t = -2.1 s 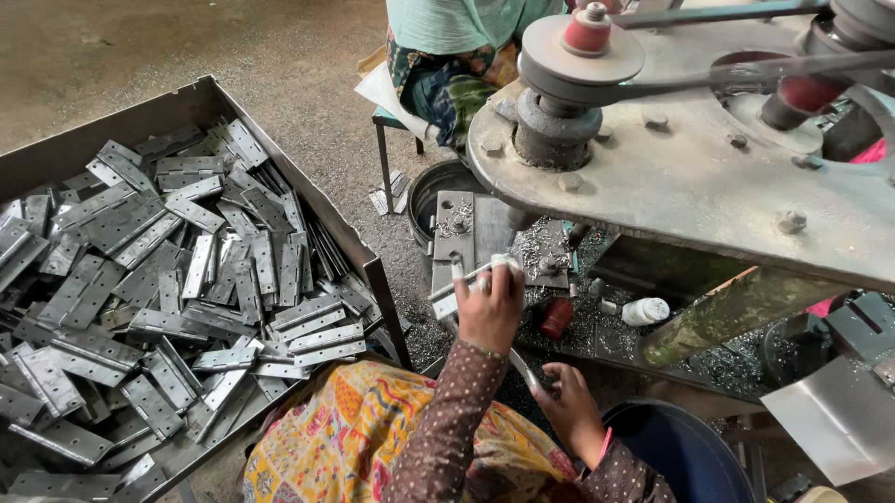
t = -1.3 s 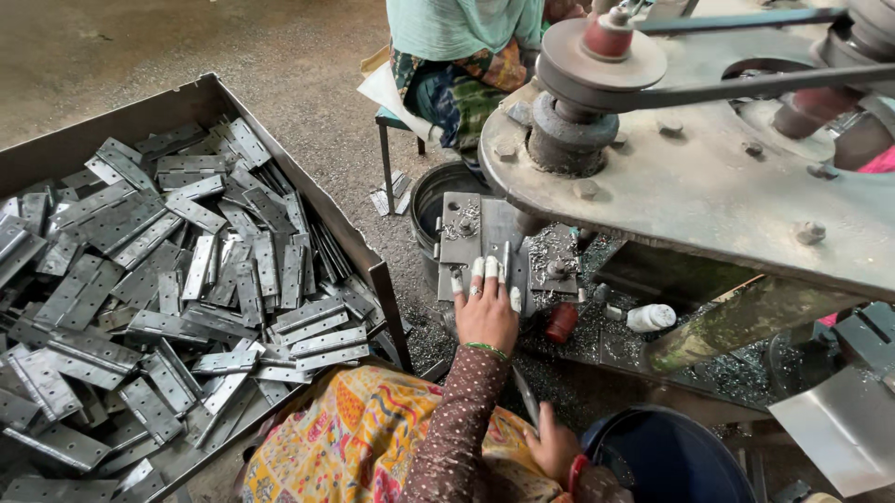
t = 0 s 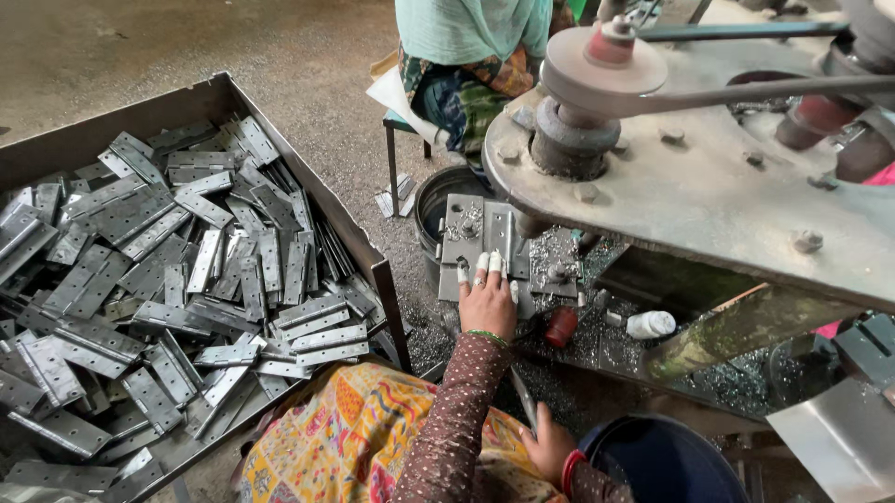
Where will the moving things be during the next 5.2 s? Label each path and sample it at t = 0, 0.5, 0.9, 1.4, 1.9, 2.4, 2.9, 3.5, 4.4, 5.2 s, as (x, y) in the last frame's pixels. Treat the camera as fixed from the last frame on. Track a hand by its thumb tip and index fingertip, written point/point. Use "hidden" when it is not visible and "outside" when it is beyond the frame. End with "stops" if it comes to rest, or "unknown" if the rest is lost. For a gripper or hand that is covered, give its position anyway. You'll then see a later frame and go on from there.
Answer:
steel hinge: (329, 338) (329, 338) (329, 338) (324, 350) (441, 295) (509, 295) (509, 276) (501, 261) (506, 246) (505, 237)
bent metal lever handle: (526, 400) (519, 405) (545, 393) (550, 397) (537, 391) (534, 397) (527, 398) (527, 397) (525, 405) (530, 399)
left hand: (505, 292)/(501, 279) (494, 271)/(492, 254) (388, 318)/(382, 300) (323, 363)/(327, 355) (447, 326)/(444, 305) (513, 340)/(503, 314) (504, 320)/(498, 299) (503, 304)/(496, 289) (505, 283)/(499, 270) (502, 274)/(500, 269)
right hand: (519, 428)/(538, 402) (512, 427)/(529, 405) (541, 430)/(560, 422) (545, 432)/(562, 419) (532, 425)/(555, 408) (524, 425)/(549, 402) (524, 436)/(544, 412) (525, 429)/(546, 400) (520, 431)/(540, 409) (526, 429)/(548, 414)

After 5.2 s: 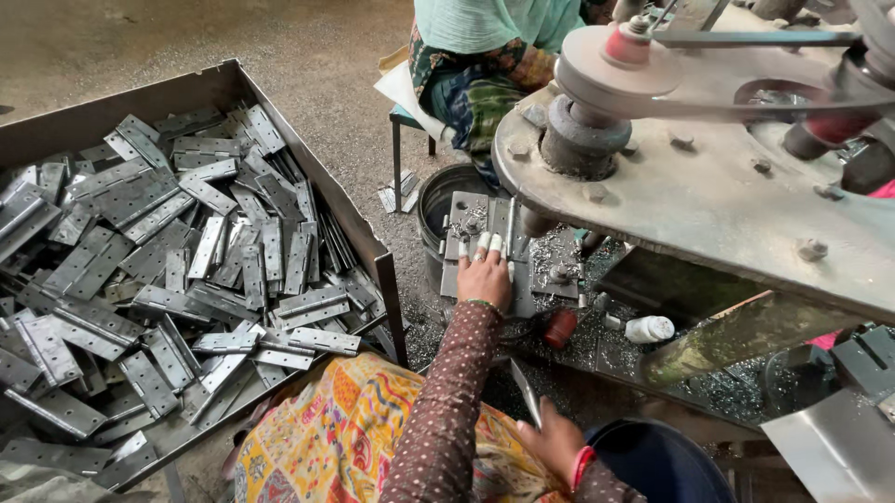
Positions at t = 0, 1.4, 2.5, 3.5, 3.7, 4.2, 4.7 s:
steel hinge: (506, 229) (510, 279) (506, 271) (510, 234) (511, 235) (518, 223) (505, 225)
bent metal lever handle: (526, 391) (531, 384) (524, 394) (523, 395) (529, 385) (531, 393) (543, 386)
left hand: (502, 266)/(500, 261) (526, 306)/(502, 290) (504, 301)/(497, 284) (507, 285)/(503, 272) (503, 281)/(501, 266) (511, 278)/(508, 262) (326, 320)/(319, 298)
right hand: (521, 421)/(543, 407) (532, 402)/(546, 382) (521, 422)/(544, 392) (514, 421)/(537, 396) (524, 416)/(549, 394) (521, 423)/(539, 406) (538, 422)/(553, 404)

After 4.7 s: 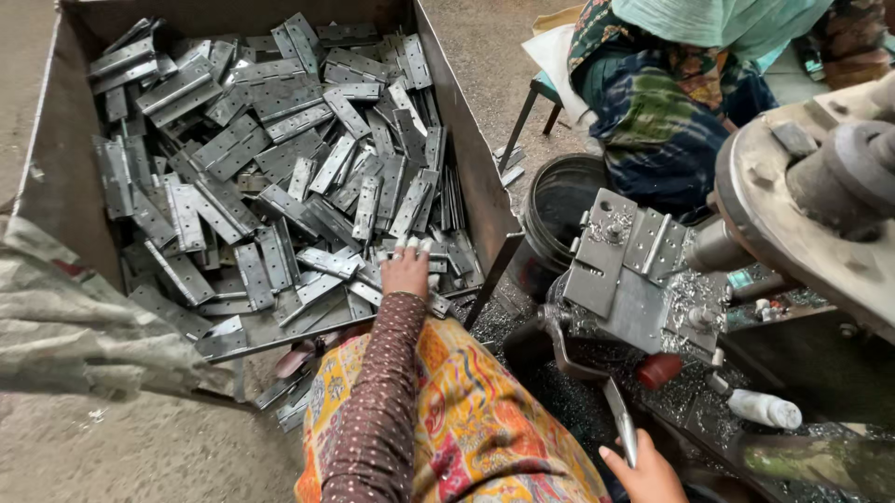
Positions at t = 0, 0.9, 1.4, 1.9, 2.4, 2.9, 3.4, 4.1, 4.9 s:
steel hinge: (417, 258) (509, 247) (659, 318) (651, 295) (656, 273) (656, 258) (656, 245) (649, 310) (615, 285)
bent metal lever handle: (621, 416) (617, 421) (616, 415) (591, 417) (604, 404) (608, 404) (605, 403) (620, 412) (617, 408)
left hand: (426, 275)/(426, 251) (481, 285)/(488, 264) (647, 354)/(623, 311) (625, 316)/(619, 292) (631, 312)/(626, 296) (630, 299)/(628, 286) (625, 289)/(624, 279) (618, 353)/(619, 327) (606, 316)/(592, 288)
right hand: (605, 451)/(624, 438) (600, 449)/(625, 440) (593, 441)/(620, 433) (574, 439)/(600, 423) (587, 435)/(612, 431) (590, 439)/(624, 422) (586, 441)/(615, 436) (597, 435)/(621, 422) (589, 435)/(619, 429)

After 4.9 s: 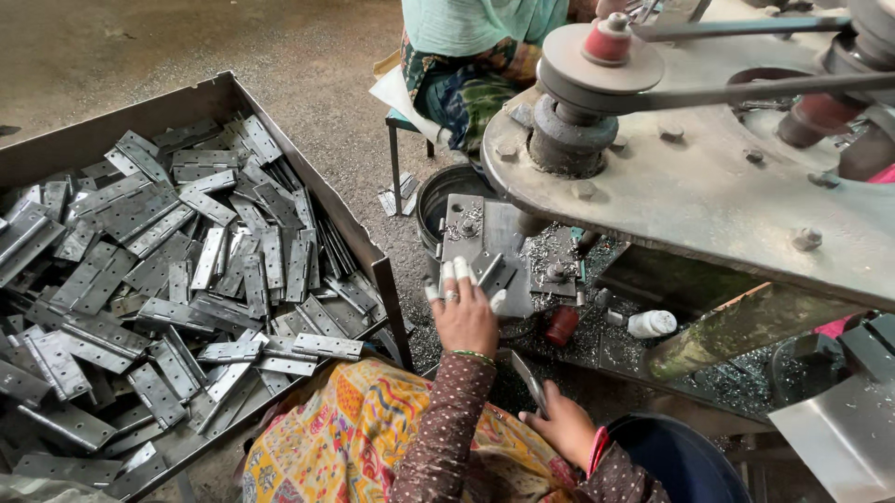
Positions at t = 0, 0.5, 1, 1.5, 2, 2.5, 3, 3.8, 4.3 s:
steel hinge: (484, 275) (506, 270) (488, 284) stops
bent metal lever handle: (530, 381) (526, 395) (548, 378) stops
left hand: (489, 305)/(470, 284) (506, 298)/(499, 274) (424, 309)/(403, 292) (283, 365)/(242, 373) (271, 365)/(233, 381) (286, 362)/(243, 376) stops
right hand: (520, 416)/(545, 399) (526, 423)/(544, 398) (544, 409)/(562, 380) (427, 430)/(456, 370) (309, 352)/(347, 309) (295, 359)/(331, 309) (285, 343)/(315, 297) stops

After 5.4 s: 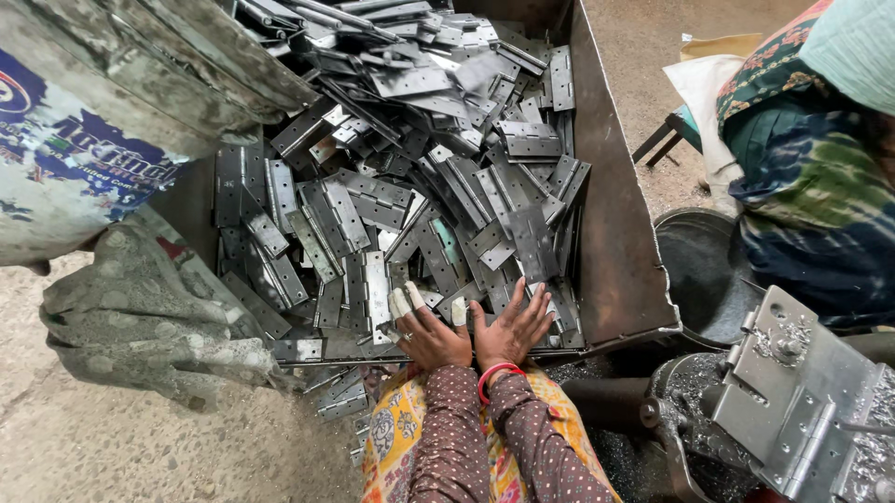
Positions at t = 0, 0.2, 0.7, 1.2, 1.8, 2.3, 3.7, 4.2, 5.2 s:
steel hinge: (808, 446) (808, 446) (808, 446) (808, 446) (808, 446) (808, 446) (795, 367) (807, 352) (816, 361)
bent metal lever handle: outside outside outside outside outside (687, 480) (625, 476) (621, 477) (668, 502)
left hand: (456, 308)/(412, 299) (455, 309)/(413, 301) (456, 310)/(414, 301) (460, 314)/(417, 295) (453, 299)/(415, 290) (632, 396)/(629, 357) (740, 411)/(736, 401) (761, 384)/(754, 371) (475, 330)/(488, 311)
right hand: (472, 301)/(525, 278) (471, 301)/(525, 279) (471, 302)/(524, 279) (485, 325)/(518, 310) (500, 340)/(528, 318) outside outside outside outside

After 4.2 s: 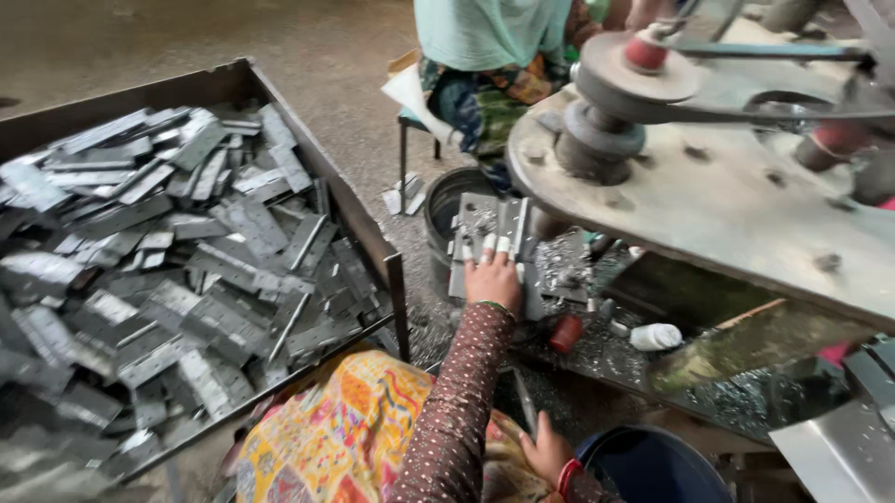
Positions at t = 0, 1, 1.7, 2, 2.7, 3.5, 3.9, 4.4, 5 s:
steel hinge: hidden (305, 329) (297, 338) (296, 334) (403, 317) (502, 285) (505, 296) (518, 285) (513, 268)
bent metal lever handle: (527, 404) (557, 396) (551, 391) (553, 393) (536, 384) (526, 379) (526, 383) (533, 385) (527, 393)
left hand: (511, 267)/(508, 262) (321, 352)/(324, 330) (319, 364)/(321, 342) (321, 361)/(323, 330) (390, 342)/(378, 310) (493, 312)/(493, 282) (490, 306)/(486, 290) (526, 317)/(510, 297) (515, 301)/(507, 279)
right hand: (517, 428)/(539, 404) (553, 432)/(571, 420) (545, 425)/(560, 413) (545, 424)/(560, 413) (528, 416)/(552, 409) (522, 414)/(547, 400) (521, 416)/(545, 403) (526, 414)/(550, 396) (523, 425)/(545, 403)

